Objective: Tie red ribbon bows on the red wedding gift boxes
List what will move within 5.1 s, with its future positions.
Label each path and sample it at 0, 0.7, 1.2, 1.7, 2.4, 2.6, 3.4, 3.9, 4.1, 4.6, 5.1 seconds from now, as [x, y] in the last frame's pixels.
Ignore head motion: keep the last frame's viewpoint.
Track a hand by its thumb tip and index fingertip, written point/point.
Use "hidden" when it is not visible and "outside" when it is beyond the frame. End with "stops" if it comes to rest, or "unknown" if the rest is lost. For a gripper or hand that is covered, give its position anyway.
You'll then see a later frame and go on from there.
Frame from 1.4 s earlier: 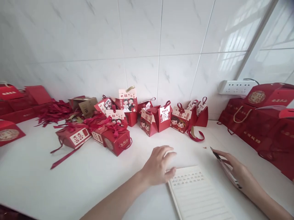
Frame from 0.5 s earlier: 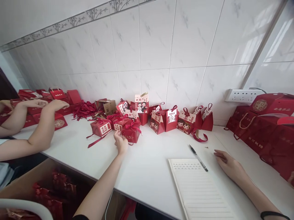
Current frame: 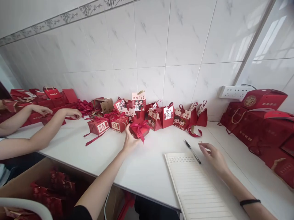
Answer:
red gift box with ribbon bow and red handles: [140, 129] [171, 138] [168, 140] [171, 141] [169, 140] [168, 141] [169, 141] stops
left hand: [141, 137]/[130, 123] [165, 142]/[166, 125] [162, 132]/[162, 134] [163, 139]/[162, 134] [171, 139]/[166, 129] [170, 138]/[165, 130] [171, 138]/[166, 130] [171, 138]/[169, 131] [171, 137]/[169, 135] [165, 133]/[164, 137] [166, 135]/[164, 139]
right hand: [199, 145]/[197, 145] [178, 136]/[181, 141] [175, 140]/[179, 144] [180, 133]/[182, 142] [182, 133]/[180, 146] [176, 145]/[181, 152] [178, 153]/[185, 163] [178, 146]/[186, 154] [179, 136]/[183, 143] [181, 135]/[183, 140] [179, 138]/[181, 148]

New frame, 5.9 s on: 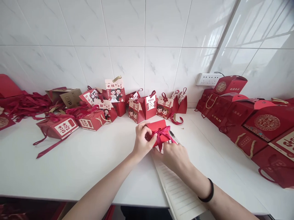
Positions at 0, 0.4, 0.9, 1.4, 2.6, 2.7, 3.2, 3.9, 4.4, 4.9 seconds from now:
left hand: [154, 133]/[150, 137] [152, 132]/[149, 135] [146, 132]/[150, 128] [152, 133]/[152, 132] [152, 130]/[149, 134] [151, 130]/[149, 134] [148, 127]/[146, 133] [147, 125]/[144, 131] [149, 125]/[147, 129] [152, 130]/[146, 119]
right hand: [156, 148]/[163, 154] [161, 144]/[162, 147] [149, 147]/[148, 156] [145, 151]/[143, 162] [162, 130]/[166, 133] [162, 130]/[166, 133] [164, 133]/[166, 136] [164, 129]/[169, 130] [166, 127]/[170, 129] [159, 135]/[165, 130]

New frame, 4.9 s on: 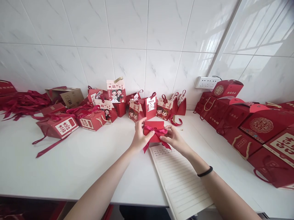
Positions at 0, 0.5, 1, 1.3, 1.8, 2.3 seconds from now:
red gift box with ribbon bow and red handles: [154, 131] [154, 132] [154, 131] [154, 131] [159, 135] [159, 136]
left hand: [153, 131]/[147, 120] [153, 130]/[148, 121] [154, 136]/[146, 118] [153, 143]/[144, 117] [158, 149]/[153, 120] [158, 138]/[152, 122]

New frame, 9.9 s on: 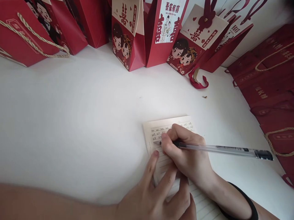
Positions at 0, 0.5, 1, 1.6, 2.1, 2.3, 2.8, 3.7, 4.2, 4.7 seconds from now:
black and clear pen: [212, 149] [213, 146] [215, 146] [216, 128] [193, 114] [199, 117] [197, 115] hidden hidden hidden
red gift box with ribbon bow and gold handles: [25, 37] [25, 37] [25, 37] [25, 37] [25, 37] [25, 37] [5, 35] [156, 84] [158, 92] [155, 90]
left hand: [177, 201]/[187, 196] [178, 200]/[188, 196] [177, 199]/[187, 195] [176, 188]/[182, 188] [172, 165]/[182, 156] [131, 114]/[140, 93] outside [157, 107]/[155, 45] [160, 115]/[158, 47] [161, 95]/[148, 47]
right hand: [163, 135]/[176, 149] [164, 136]/[178, 149] [166, 136]/[180, 148] [192, 105]/[192, 105] [205, 106]/[195, 97] [206, 103]/[195, 99] [209, 101]/[200, 96] [237, 64]/[195, 81] [240, 83]/[197, 98] [211, 100]/[195, 107]

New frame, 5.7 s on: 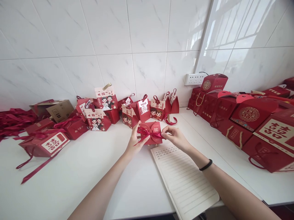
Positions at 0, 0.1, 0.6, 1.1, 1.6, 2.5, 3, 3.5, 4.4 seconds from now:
red gift box with ribbon bow and gold handles: [151, 133] [151, 133] [151, 133] [151, 133] [153, 132] [155, 131] [155, 131] [153, 135] [125, 159]
left hand: [149, 135]/[140, 121] [149, 135]/[140, 121] [149, 135]/[140, 121] [149, 136]/[140, 121] [144, 131]/[139, 130] [142, 130]/[143, 134] [140, 129]/[142, 132] [143, 131]/[141, 132] [108, 149]/[107, 156]
right hand: [160, 132]/[163, 135] [162, 130]/[164, 135] [157, 138]/[164, 140] [159, 134]/[163, 139] [162, 129]/[164, 134] [167, 124]/[169, 129] [169, 122]/[172, 127] [167, 124]/[170, 128] [143, 150]/[146, 148]

